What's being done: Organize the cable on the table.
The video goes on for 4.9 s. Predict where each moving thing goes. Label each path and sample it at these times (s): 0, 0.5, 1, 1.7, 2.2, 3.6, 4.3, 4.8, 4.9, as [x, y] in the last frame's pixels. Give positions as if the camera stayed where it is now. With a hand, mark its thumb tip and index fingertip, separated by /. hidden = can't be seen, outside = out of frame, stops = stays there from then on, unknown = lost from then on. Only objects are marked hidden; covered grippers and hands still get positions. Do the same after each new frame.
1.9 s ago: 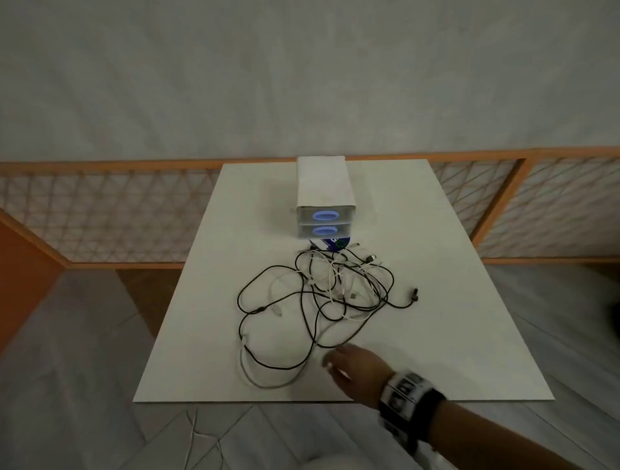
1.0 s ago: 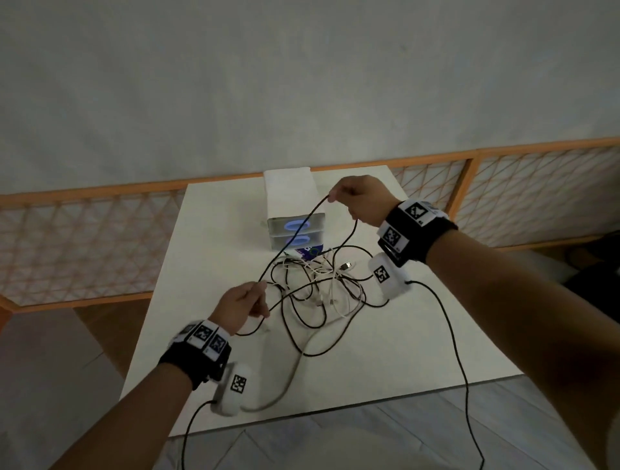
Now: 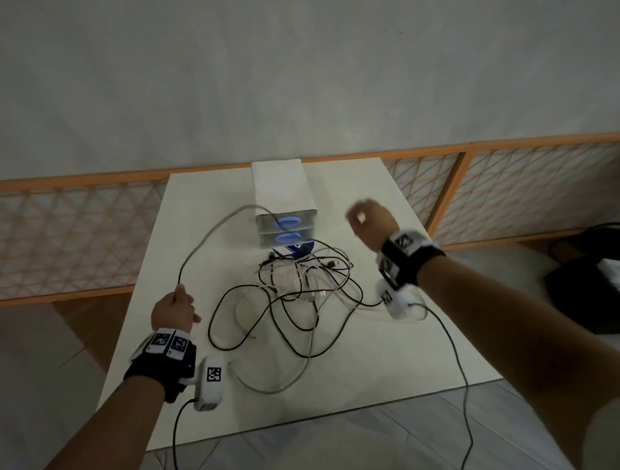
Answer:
bunch of black and white cables: [300, 291] [297, 295] [296, 295] [309, 282] [300, 251] [296, 290] [307, 290] [314, 298] [315, 302]
left hand: [178, 283]/[194, 303] [235, 340]/[227, 355] [249, 359]/[259, 348] [314, 301]/[307, 265] [264, 270]/[266, 268] [285, 338]/[275, 327] [261, 315]/[261, 315] [299, 327]/[296, 329] [280, 317]/[278, 316]
right hand: [351, 218]/[345, 213] [322, 349]/[314, 332] [327, 319]/[332, 312] [323, 301]/[322, 279] [331, 190]/[325, 205] [340, 285]/[348, 268] [361, 327]/[345, 316] [357, 341]/[348, 324] [358, 341]/[354, 328]

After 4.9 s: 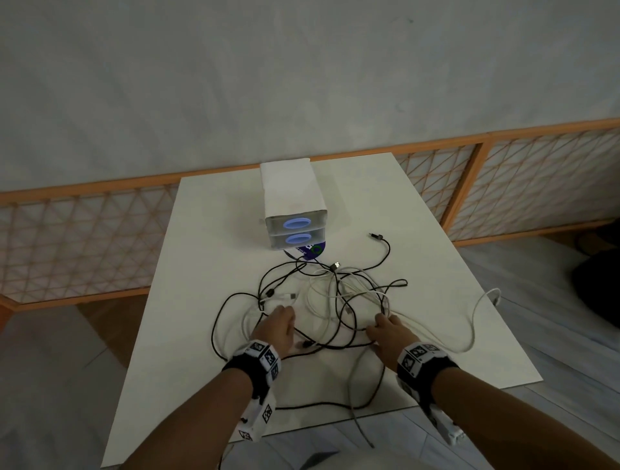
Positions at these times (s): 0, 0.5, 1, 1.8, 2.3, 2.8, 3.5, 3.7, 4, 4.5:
bunch of black and white cables: [327, 305] [326, 306] [299, 286] [315, 287] [331, 289] [333, 292] [328, 291] [333, 288] [330, 297] [339, 293]
left hand: [292, 321]/[291, 320] [258, 300]/[255, 294] [270, 231]/[271, 233] [276, 266]/[271, 269] [309, 265]/[308, 255] [288, 244]/[289, 242] [167, 266]/[165, 270] [171, 263]/[171, 268] [275, 247]/[250, 243] [271, 239]/[262, 249]
right hand: [373, 345]/[368, 331] [366, 362]/[366, 316] [286, 260]/[294, 242] [323, 236]/[318, 245] [340, 218]/[344, 229] [329, 234]/[334, 238] [422, 168]/[416, 169] [418, 156]/[407, 162] [353, 182]/[340, 195] [399, 201]/[408, 175]

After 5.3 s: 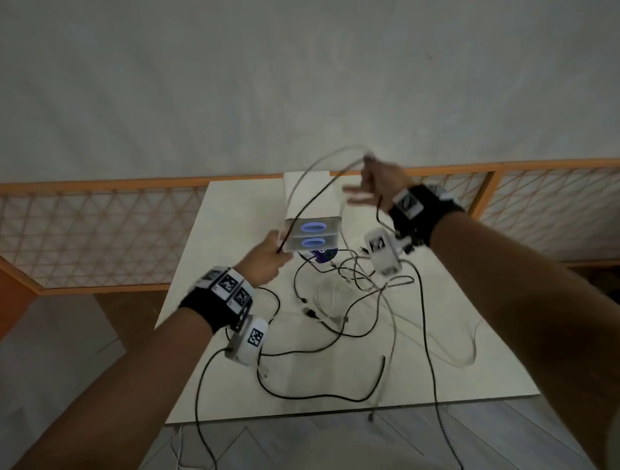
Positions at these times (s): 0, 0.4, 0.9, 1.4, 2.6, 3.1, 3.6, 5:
bunch of black and white cables: [341, 286] [328, 282] [319, 280] [343, 261] [352, 270] [355, 271] [360, 273] [364, 281]
left hand: [292, 250]/[292, 240] [332, 207]/[319, 197] [296, 182]/[296, 202] [291, 84]/[297, 110] [313, 207]/[318, 224] [332, 235]/[336, 220] [294, 206]/[297, 214] [336, 241]/[346, 251]
right hand: [362, 162]/[360, 175] [304, 134]/[313, 154] [318, 361]/[312, 341] [364, 320]/[359, 317] [365, 166]/[361, 176] [370, 246]/[383, 247] [528, 168]/[554, 165] [383, 215]/[378, 222]

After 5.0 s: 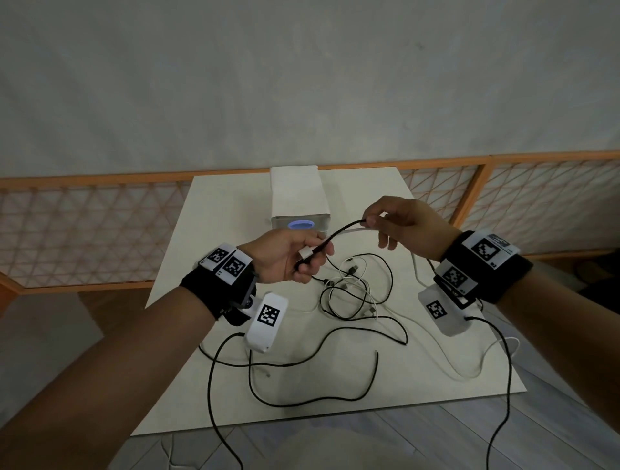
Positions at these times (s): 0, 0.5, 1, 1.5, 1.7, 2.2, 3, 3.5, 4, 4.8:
bunch of black and white cables: [351, 286] [349, 299] [346, 289] [353, 285] [349, 280] [338, 278] [334, 263] [338, 282] [335, 284] [335, 288]
left hand: [322, 244]/[332, 254] [317, 264]/[332, 264] [229, 223]/[234, 218] [270, 193]/[274, 202] [280, 214]/[284, 223] [267, 218]/[274, 227] [276, 197]/[282, 208] [274, 211]/[280, 221] [278, 212]/[284, 221] [299, 224]/[312, 228]
right hand: [370, 217]/[365, 224] [336, 251]/[343, 256] unknown

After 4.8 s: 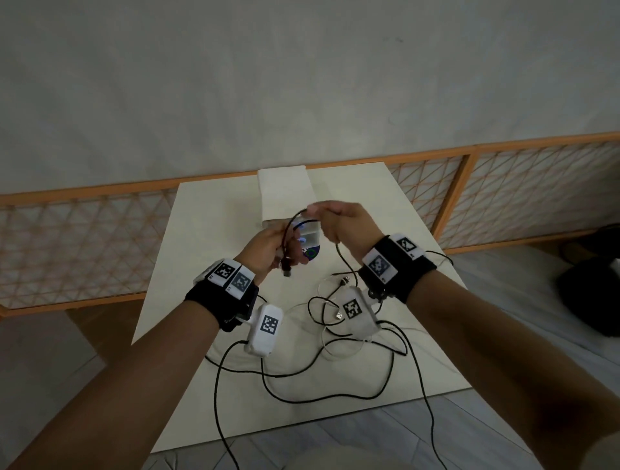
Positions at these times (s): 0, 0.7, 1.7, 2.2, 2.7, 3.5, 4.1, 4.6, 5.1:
bunch of black and white cables: [331, 291] [349, 276] [343, 283] [325, 270] [344, 285] [337, 285] [349, 283] [347, 291] [330, 283]
left hand: [291, 228]/[304, 231] [255, 185]/[262, 207] [261, 209]/[262, 225] [307, 229]/[322, 239] [294, 218]/[304, 234] [289, 238]/[297, 245] [287, 234]/[290, 242] [290, 235]/[296, 247] [302, 201]/[306, 235]
right hand: [316, 208]/[309, 214] [391, 245]/[388, 253] [348, 333]/[346, 335] [311, 234]/[318, 237] [392, 260]/[390, 268] [364, 302]/[365, 295] [399, 223]/[383, 216] [362, 240]/[359, 243] [312, 226]/[324, 232]

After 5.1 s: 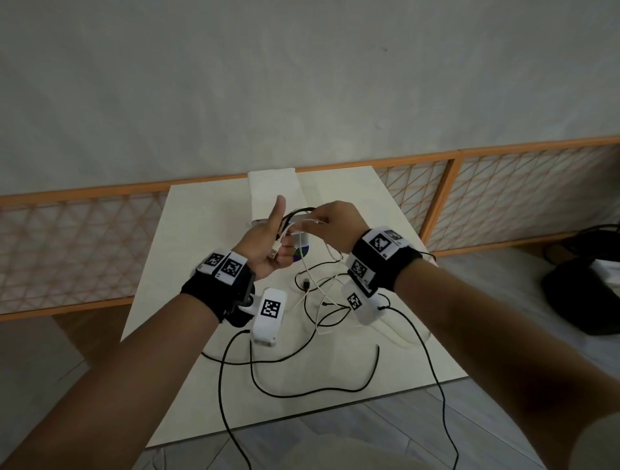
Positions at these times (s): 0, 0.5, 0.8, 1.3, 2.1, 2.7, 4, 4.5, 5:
bunch of black and white cables: [315, 276] [326, 266] [325, 272] [313, 260] [318, 281] [377, 178] [306, 266] [332, 250] [287, 266]
left hand: [287, 197]/[291, 230] [282, 187]/[280, 208] [272, 192]/[270, 214] [292, 211]/[288, 231] [317, 240]/[318, 246] [273, 212]/[269, 224] [244, 195]/[245, 218] [214, 199]/[217, 220] [235, 188]/[236, 210]
right hand: [298, 222]/[310, 229] [333, 356]/[309, 338] [356, 335]/[349, 329] [318, 221]/[321, 224] [312, 253]/[299, 221] [437, 165]/[448, 144] [320, 318]/[322, 304] [423, 230]/[445, 247] [339, 253]/[325, 251]

